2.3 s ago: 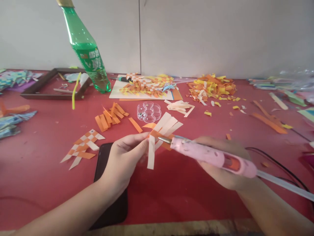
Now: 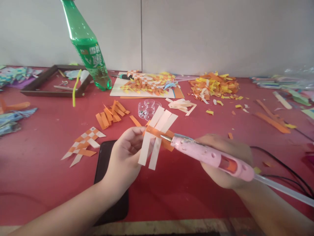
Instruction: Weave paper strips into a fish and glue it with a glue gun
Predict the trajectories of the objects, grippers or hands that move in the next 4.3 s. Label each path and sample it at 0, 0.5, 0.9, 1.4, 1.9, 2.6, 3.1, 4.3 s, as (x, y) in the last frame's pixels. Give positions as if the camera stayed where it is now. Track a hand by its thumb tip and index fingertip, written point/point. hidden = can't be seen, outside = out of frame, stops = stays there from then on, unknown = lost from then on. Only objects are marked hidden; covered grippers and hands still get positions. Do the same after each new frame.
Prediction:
pink hot glue gun: (210, 156) (210, 158) (210, 157) (210, 156) (201, 122) (190, 130) stops
orange and cream paper weave with long loose strips: (156, 133) (156, 134) (157, 135) (157, 135) (151, 130) (167, 144) (172, 152) (166, 147)
left hand: (160, 141)/(151, 135) (161, 146)/(150, 138) (162, 147)/(151, 140) (161, 149)/(151, 140) (152, 137)/(145, 135) (172, 159)/(160, 148) (174, 164)/(164, 158) (171, 151)/(161, 148)

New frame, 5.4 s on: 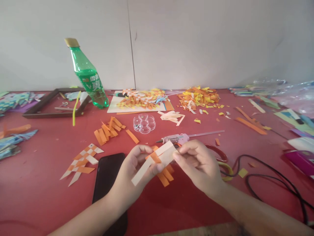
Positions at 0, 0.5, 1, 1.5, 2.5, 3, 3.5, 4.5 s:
pink hot glue gun: (180, 139) (180, 139) (180, 139) (180, 139) (180, 139) (180, 139) (179, 139) (212, 136)
orange and cream paper weave with long loose strips: (158, 159) (165, 161) (168, 164) (165, 163) (172, 176) (170, 174) (161, 156) (154, 156)
left hand: (163, 162)/(153, 156) (161, 163)/(161, 163) (160, 167)/(163, 167) (161, 165)/(162, 167) (161, 179)/(169, 179) (161, 176)/(164, 179) (152, 163)/(154, 164) (153, 169)/(150, 162)
right hand: (176, 155)/(182, 155) (173, 177)/(180, 175) (175, 169)/(179, 158) (175, 163)/(175, 156) (184, 181)/(187, 187) (182, 172)/(185, 183) (189, 140)/(191, 142) (199, 144)/(198, 146)

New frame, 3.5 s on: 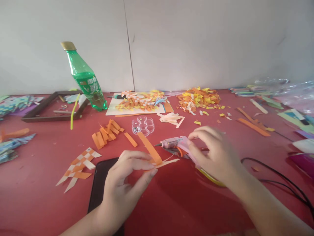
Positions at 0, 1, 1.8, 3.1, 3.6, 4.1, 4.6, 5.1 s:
pink hot glue gun: (179, 142) (212, 141) (198, 167) (194, 171) (195, 171) (193, 146) (193, 130) (182, 141)
orange and cream paper weave with long loose strips: (159, 162) (152, 161) (150, 152) (150, 153) (152, 154) (151, 153) (137, 145) (153, 161)
left hand: (150, 169)/(152, 171) (151, 175)/(147, 169) (147, 156)/(141, 143) (149, 160)/(145, 149) (148, 161)/(145, 151) (147, 160)/(144, 151) (137, 156)/(131, 141) (146, 167)/(150, 166)
right hand: (188, 144)/(191, 146) (199, 149)/(197, 151) (191, 167)/(188, 167) (190, 164)/(198, 177) (192, 165)/(199, 175) unknown

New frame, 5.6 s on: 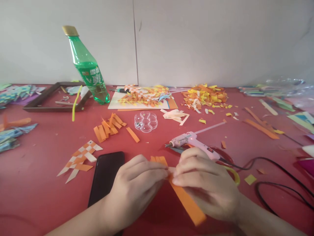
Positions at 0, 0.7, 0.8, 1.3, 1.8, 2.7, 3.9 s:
orange and cream paper weave with long loose strips: (170, 173) (172, 179) (171, 177) (169, 175) (170, 158) (167, 175) (166, 173)
left hand: (160, 176)/(171, 176) (168, 180)/(170, 181) (167, 177)/(168, 179) (169, 178)/(166, 181) (149, 152)/(151, 149) (167, 165)/(163, 154) (170, 176)/(167, 179)
right hand: (181, 182)/(174, 184) (180, 178)/(177, 178) (178, 181)/(175, 179) (176, 177)/(176, 183) (185, 166)/(178, 168) (174, 165)/(173, 166) (174, 168)/(175, 170)

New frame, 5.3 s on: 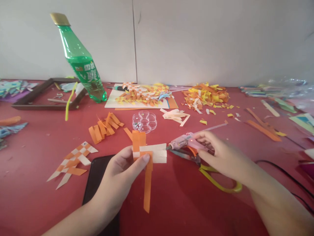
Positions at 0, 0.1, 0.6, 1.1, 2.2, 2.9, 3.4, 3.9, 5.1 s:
pink hot glue gun: (187, 140) (186, 138) (206, 129) (197, 170) (199, 172) (194, 148) (191, 134) (187, 140) (187, 140)
orange and cream paper weave with long loose strips: (146, 154) (147, 154) (146, 154) (146, 156) (148, 158) (148, 159) (148, 160) (155, 174) (168, 173)
left hand: (150, 153)/(151, 150) (150, 152)/(150, 151) (149, 153)/(151, 155) (150, 155)/(152, 158) (151, 159)/(154, 156) (151, 158)/(156, 158) (150, 158)/(151, 162) (165, 174)/(165, 177) (136, 148)/(142, 149)
right hand: (195, 147)/(194, 142) (194, 143)/(196, 141) (197, 144)/(203, 151) (190, 172)/(184, 164) (193, 168)/(196, 172) unknown

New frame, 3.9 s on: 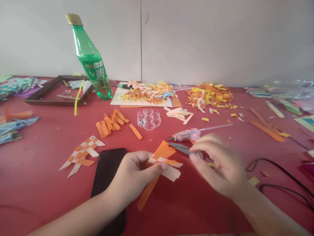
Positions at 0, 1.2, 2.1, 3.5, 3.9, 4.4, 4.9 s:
orange and cream paper weave with long loose strips: (160, 166) (173, 165) (173, 176) (172, 165) (172, 164) (169, 157) (169, 161)
left hand: (170, 165)/(170, 168) (143, 141)/(148, 143) (174, 171)/(167, 166) (172, 164)/(167, 164) (171, 164)/(173, 164) (169, 160)/(172, 163) (169, 160)/(165, 163)
right hand: (192, 154)/(193, 152) (187, 159)/(182, 161) (180, 164)/(179, 164) (181, 158)/(178, 158) (185, 162)/(182, 165) (176, 177)/(169, 178) (183, 167)/(178, 164)

